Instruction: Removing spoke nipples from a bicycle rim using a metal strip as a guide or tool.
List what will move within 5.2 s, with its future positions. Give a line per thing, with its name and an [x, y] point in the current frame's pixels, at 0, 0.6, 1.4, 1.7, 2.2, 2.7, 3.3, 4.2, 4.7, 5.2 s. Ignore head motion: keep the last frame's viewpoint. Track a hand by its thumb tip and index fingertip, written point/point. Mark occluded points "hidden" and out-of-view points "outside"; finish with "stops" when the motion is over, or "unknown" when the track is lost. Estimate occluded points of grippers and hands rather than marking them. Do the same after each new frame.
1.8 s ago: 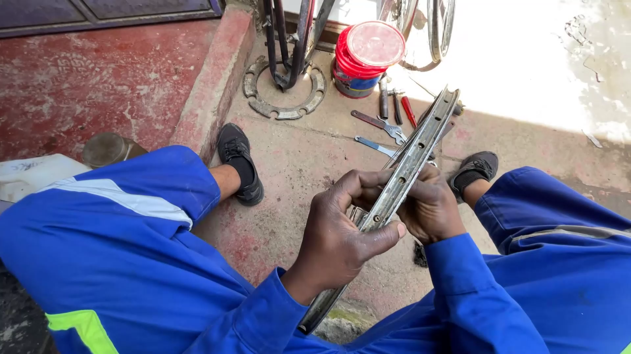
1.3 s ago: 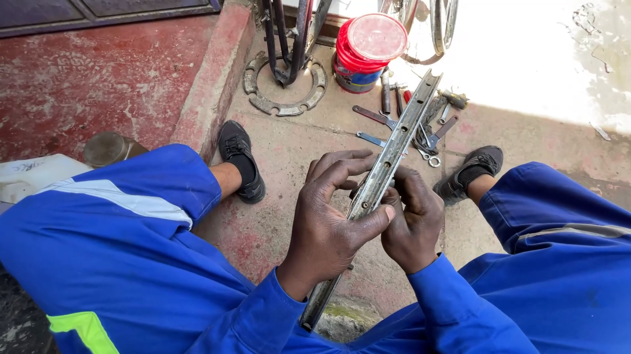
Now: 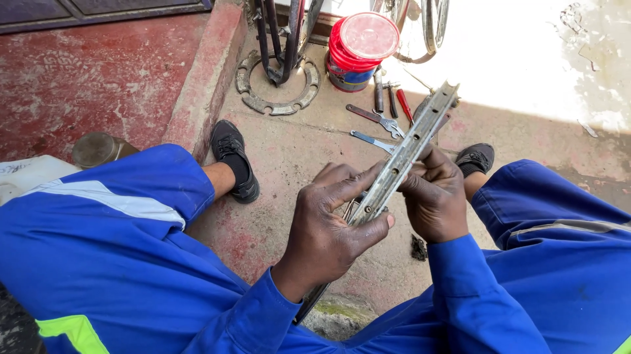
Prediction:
left hand: [386, 219]/[389, 164] [386, 226]/[396, 171] [375, 208]/[374, 157] [381, 217]/[388, 166] [380, 215]/[381, 157] [384, 215]/[390, 163] [384, 212]/[383, 157] [389, 211]/[383, 158] stops
right hand: [397, 177]/[403, 151] [425, 173]/[391, 178] [394, 181]/[387, 165] [393, 173]/[387, 164] [386, 195]/[379, 149] [405, 173]/[396, 163] [393, 193]/[387, 154] [405, 178]/[383, 166] [403, 177]/[388, 160] [397, 177]/[392, 158]

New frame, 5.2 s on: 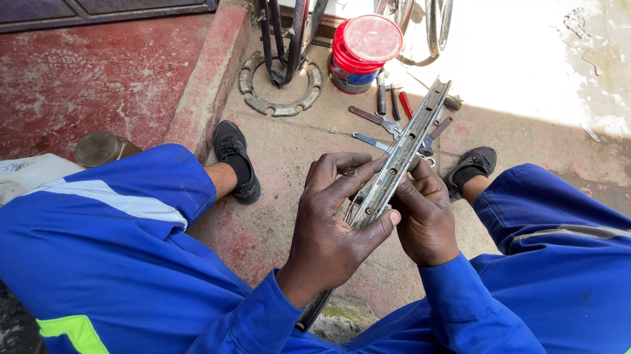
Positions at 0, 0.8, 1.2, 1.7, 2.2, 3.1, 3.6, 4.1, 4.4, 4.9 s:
left hand: [392, 217]/[387, 162] [392, 218]/[388, 161] [391, 220]/[387, 163] [399, 220]/[391, 164] [396, 219]/[386, 166] [394, 214]/[378, 163] [392, 214]/[379, 164] [401, 221]/[387, 170] [395, 217]/[380, 167] [404, 221]/[387, 173]
right hand: [397, 179]/[392, 159] [400, 184]/[378, 174] [419, 171]/[386, 172] [407, 173]/[393, 166] [401, 183]/[384, 148] [400, 182]/[375, 168] [393, 187]/[382, 162] [408, 171]/[386, 173] [412, 174]/[390, 159] [415, 170]/[389, 179]

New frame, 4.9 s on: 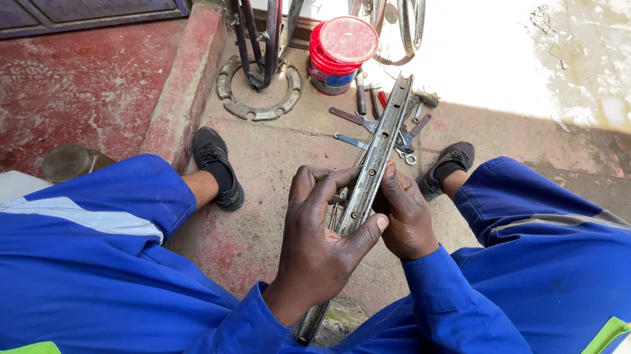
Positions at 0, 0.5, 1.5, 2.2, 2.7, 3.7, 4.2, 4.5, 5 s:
silver spoked bicycle wheel rim: [360, 202] [353, 201] [361, 202] [358, 202] [367, 209] [360, 206] [363, 206] [352, 202] [371, 185]
left hand: [379, 222]/[362, 173] [375, 218]/[360, 199] [381, 221]/[357, 215] [378, 223]/[355, 169] [350, 206]/[377, 185] [378, 190]/[373, 179] [389, 232]/[386, 181] [380, 212]/[360, 199] [368, 241]/[372, 196]
right hand: [391, 169]/[366, 180] [377, 183]/[353, 164] [385, 174]/[369, 162] [383, 176]/[364, 157] [412, 162]/[404, 160] [385, 167]/[391, 163] [385, 186]/[400, 160] [365, 192]/[374, 154] [370, 196]/[368, 153]

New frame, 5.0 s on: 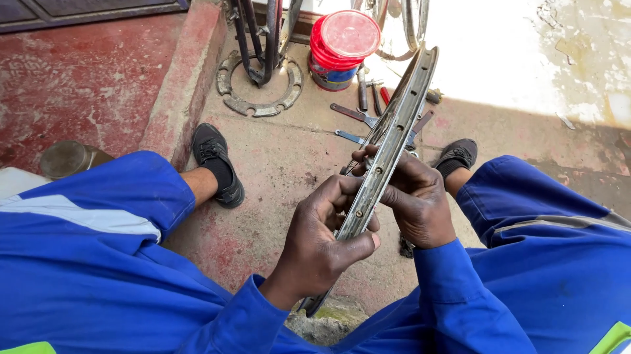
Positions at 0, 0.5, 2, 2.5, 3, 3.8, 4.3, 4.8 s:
silver spoked bicycle wheel rim: [375, 182] [352, 186] [339, 191] [354, 194] [365, 190] [351, 195] [354, 193] [357, 196]
left hand: [372, 238]/[376, 193] [371, 206]/[352, 162] [354, 198]/[348, 151] [367, 203]/[356, 155] [376, 208]/[364, 153] [358, 209]/[357, 153] [359, 210]/[359, 152] [357, 214]/[364, 160]
right hand: [374, 194]/[372, 151] [363, 202]/[350, 178] [347, 197]/[338, 175] [358, 195]/[348, 199] [376, 210]/[370, 176] [364, 209]/[353, 184] [359, 203]/[359, 179] [358, 196]/[345, 180]

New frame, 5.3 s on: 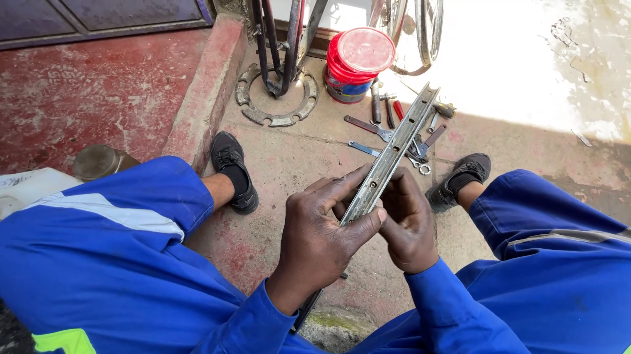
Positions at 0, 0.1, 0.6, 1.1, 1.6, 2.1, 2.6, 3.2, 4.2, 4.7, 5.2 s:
left hand: [375, 216]/[371, 164] [376, 216]/[369, 165] [373, 217]/[372, 167] [372, 208]/[361, 161] [376, 214]/[373, 168] [381, 216]/[368, 170] [375, 213]/[361, 170] [381, 213]/[368, 173] [377, 211]/[362, 176] [380, 215]/[368, 178] [381, 218]/[368, 177]
right hand: [370, 214]/[372, 179] [369, 206]/[368, 185] [375, 186]/[366, 181] [362, 210]/[373, 173] [382, 184]/[367, 176] [373, 194]/[365, 175] [388, 187]/[362, 190] [374, 190]/[370, 168] [373, 191]/[358, 180] [382, 191]/[367, 175] [377, 186]/[379, 167]

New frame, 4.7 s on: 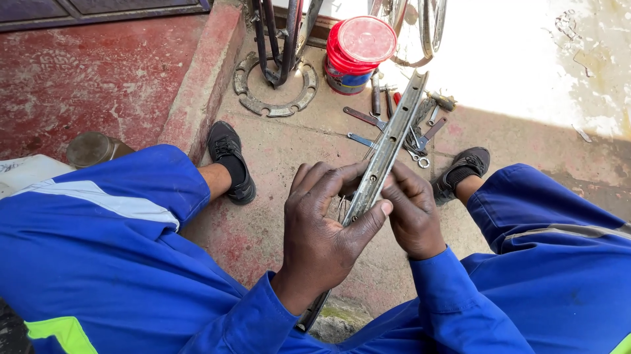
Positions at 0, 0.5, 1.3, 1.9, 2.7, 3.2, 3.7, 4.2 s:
left hand: [382, 207]/[371, 168] [383, 210]/[371, 167] [384, 208]/[369, 166] [379, 204]/[366, 163] [380, 207]/[367, 167] [282, 156]/[224, 80] [305, 164]/[281, 106] [314, 173]/[283, 104]
right hand: [384, 183]/[369, 166] [379, 178]/[381, 159] [379, 179]/[373, 161] [368, 203]/[367, 160] [391, 178]/[368, 183] [369, 191]/[359, 177] [372, 190]/[360, 177] [375, 188]/[366, 176]

